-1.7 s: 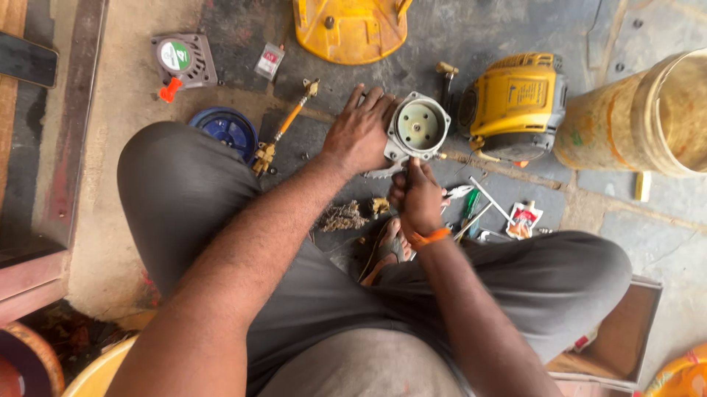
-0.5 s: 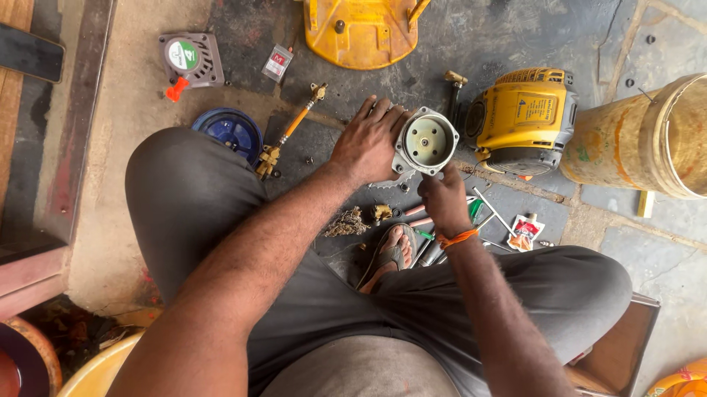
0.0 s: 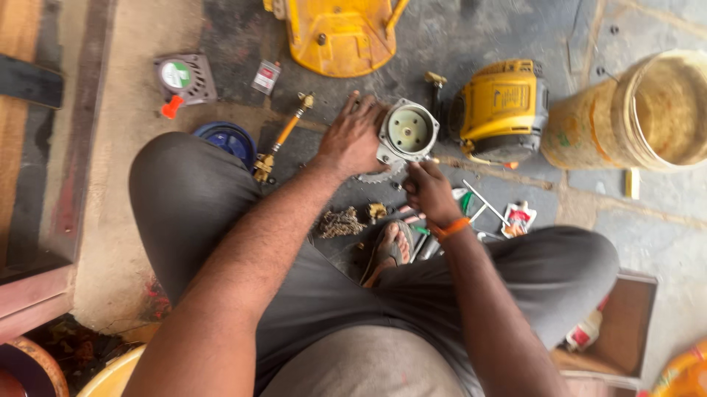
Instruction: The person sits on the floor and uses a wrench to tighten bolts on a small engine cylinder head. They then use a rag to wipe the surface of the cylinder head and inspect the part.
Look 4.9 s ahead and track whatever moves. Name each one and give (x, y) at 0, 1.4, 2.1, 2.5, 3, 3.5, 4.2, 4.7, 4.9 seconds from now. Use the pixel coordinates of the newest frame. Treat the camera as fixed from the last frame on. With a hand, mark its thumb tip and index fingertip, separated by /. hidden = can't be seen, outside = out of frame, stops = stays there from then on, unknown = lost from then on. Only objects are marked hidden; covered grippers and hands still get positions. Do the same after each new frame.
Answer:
small steel wrench: (410, 162) (389, 160) (441, 156) (441, 166) (426, 165) (432, 155) (421, 169) (434, 157) (435, 158)
left hand: (388, 171)/(387, 103) (387, 152)/(390, 107) (428, 175)/(405, 88) (391, 153)/(430, 103) (396, 171)/(419, 106) (389, 175)/(419, 111) (390, 177)/(369, 93) (389, 173)/(377, 104) (385, 172)/(380, 102)
right hand: (412, 164)/(407, 171) (391, 159)/(389, 183) (442, 155)/(437, 156) (441, 169)/(438, 165) (421, 165)/(419, 161) (422, 159)/(420, 157) (422, 168)/(416, 171) (427, 154)/(419, 149) (427, 153)/(417, 145)

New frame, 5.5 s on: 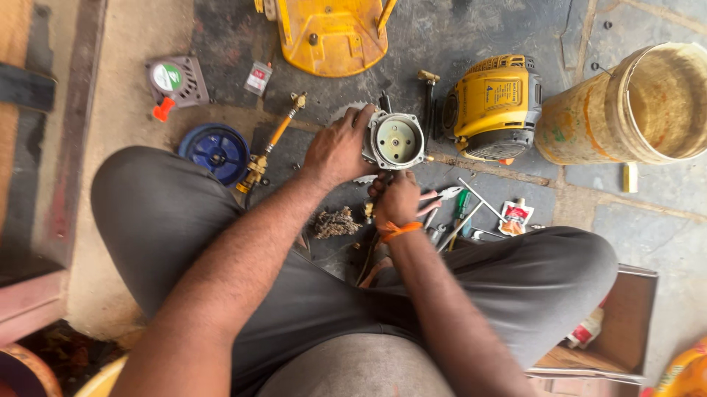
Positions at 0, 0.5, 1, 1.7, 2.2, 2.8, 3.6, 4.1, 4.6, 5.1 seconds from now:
small steel wrench: (389, 176) (406, 169) (426, 160) (423, 171) hidden hidden (408, 180) (397, 179) (426, 185) (416, 187)
left hand: (387, 170)/(370, 100) (385, 176)/(375, 102) (379, 177)/(392, 106) (386, 177)/(394, 98) (386, 180)/(391, 97) (390, 176)/(377, 103) (399, 172)/(369, 123) (392, 173)/(374, 107) (394, 176)/(375, 101) (400, 172)/(372, 123)
right hand: (398, 164)/(391, 167) (409, 141)/(412, 141) (423, 152)/(417, 153) (420, 172)/(416, 176) (418, 162)/(411, 162) (420, 167)/(420, 171) (408, 173)/(403, 181) (399, 172)/(387, 177) (415, 173)/(405, 184) (411, 177)/(407, 174)

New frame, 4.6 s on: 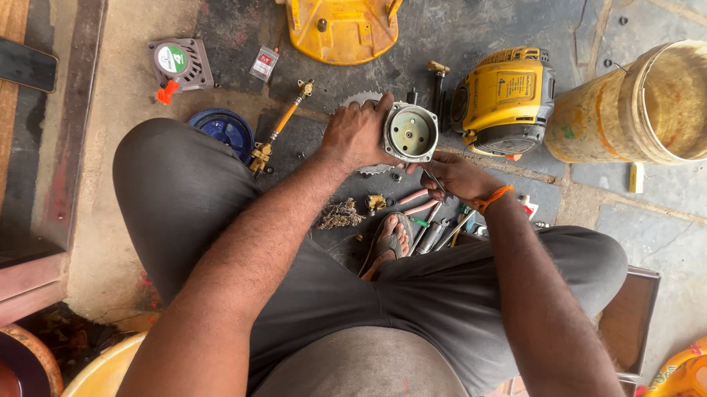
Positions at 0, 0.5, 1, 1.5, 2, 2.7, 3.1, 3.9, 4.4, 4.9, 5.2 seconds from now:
silver round engine housing: (411, 132) (410, 140) (412, 144) (407, 131) (420, 126) (389, 131) (393, 130) (389, 132) (392, 130) (395, 105) (395, 118)
small steel wrench: (433, 179) (422, 180) (413, 181) (438, 174) (439, 165) (411, 195) (407, 162) (395, 164) (429, 162) (418, 155) (410, 152)
left hand: (401, 168)/(385, 90) (406, 164)/(380, 113) (407, 166)/(383, 108) (391, 161)/(385, 76) (442, 158)/(409, 87) (398, 157)/(394, 91) (420, 120)/(379, 84) (422, 125)/(397, 111) (388, 167)/(400, 95) (389, 142)/(398, 69) (390, 157)/(402, 81)
right hand: (422, 165)/(411, 176) (417, 170)/(414, 167) (414, 170)/(409, 177) (439, 172)/(432, 173) (433, 164)/(431, 167) (411, 173)/(403, 170) (412, 162)/(407, 163) (397, 158)/(386, 159) (430, 164)/(419, 160) (420, 149)/(411, 146) (411, 149)/(403, 156)

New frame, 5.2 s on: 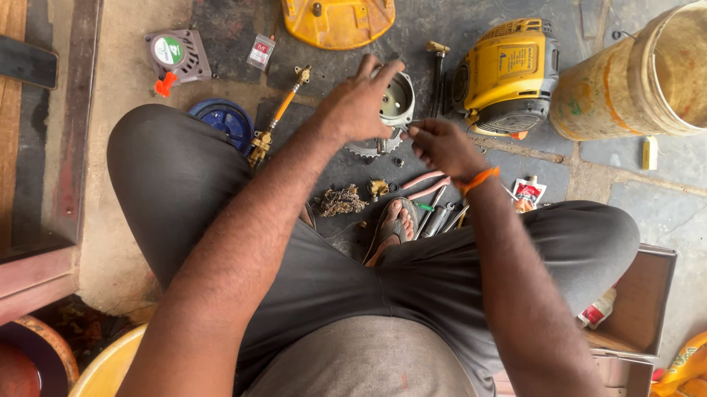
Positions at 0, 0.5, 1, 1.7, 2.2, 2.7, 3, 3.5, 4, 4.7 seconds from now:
silver round engine housing: (392, 99) (394, 111) (393, 113) (391, 116) (389, 112) (383, 109) (385, 113) (389, 118) (386, 127) (389, 141)
small steel wrench: (409, 133) (412, 143) (415, 153) (417, 142) (391, 150) (402, 152) (408, 143) (411, 145) (415, 148) (419, 153)
left hand: (389, 140)/(398, 61) (416, 142)/(391, 71) (420, 101)/(386, 69) (400, 96)/(397, 94) (384, 91)/(379, 81) (356, 84)/(356, 51) (368, 155)/(380, 66) (393, 151)/(380, 76) (346, 156)/(406, 81) (359, 173)/(409, 98)
right hand: (410, 130)/(402, 139) (378, 149)/(361, 145) (421, 158)/(412, 163) (418, 140)/(415, 151) (396, 142)/(381, 154) (406, 148)/(406, 158) (401, 144)/(404, 143) (404, 145)/(409, 133) (404, 153)/(410, 152) (412, 163)/(416, 157)

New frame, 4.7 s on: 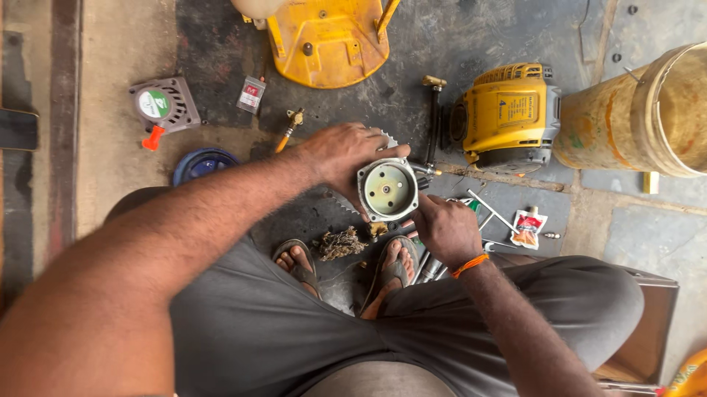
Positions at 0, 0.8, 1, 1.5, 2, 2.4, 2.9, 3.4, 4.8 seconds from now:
silver round engine housing: (388, 189) (384, 191) (387, 189) (385, 176) (392, 168) (382, 164) (390, 163) (391, 170) (390, 149)
small steel wrench: (419, 198) (413, 207) (412, 209) (409, 214) (432, 166) (415, 190) (411, 175) (411, 178) (431, 166)
left hand: (358, 223)/(407, 145) (362, 223)/(403, 148) (367, 218)/(403, 145) (354, 198)/(385, 118) (392, 208)/(385, 129) (365, 200)/(389, 128) (390, 193)/(392, 127) (395, 196)/(402, 138) (366, 177)/(397, 127)
right hand: (411, 210)/(415, 202) (398, 217)/(398, 217) (399, 212)/(397, 215) (408, 219)/(407, 207) (435, 175)/(428, 180) (419, 200)/(414, 200) (407, 177)/(414, 178) (409, 178)/(408, 195) (420, 172)/(419, 184)

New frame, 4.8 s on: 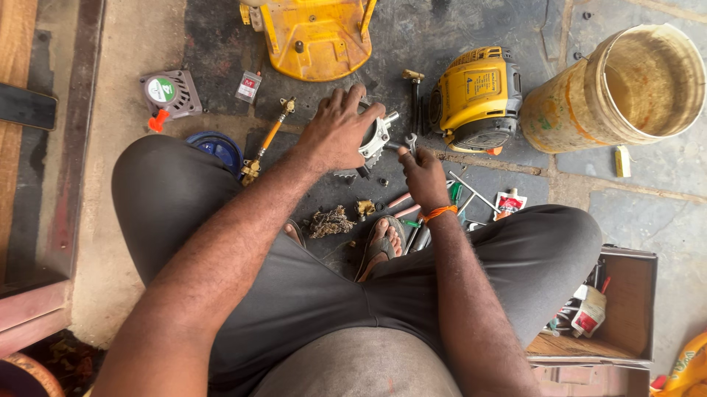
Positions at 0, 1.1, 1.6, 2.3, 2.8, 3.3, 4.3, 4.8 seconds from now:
silver round engine housing: (372, 129) (372, 122) (363, 120) (363, 107) stops
small steel wrench: (411, 146) (400, 146) (391, 140) (393, 135) (394, 135) (393, 140) (397, 122) (398, 119)
left hand: (351, 155)/(377, 107) (358, 125)/(393, 96) (347, 137)/(374, 77) (374, 146)/(313, 83) (392, 142)/(331, 90) (391, 142)/(338, 97) (389, 141)/(333, 97) (382, 143)/(342, 100)
right hand: (400, 150)/(401, 164) (388, 152)/(398, 163) (388, 145)/(389, 154) (395, 139)/(399, 141) (394, 139)/(397, 142) (391, 142)/(398, 157) (401, 125)/(407, 127) (396, 122)/(395, 117)

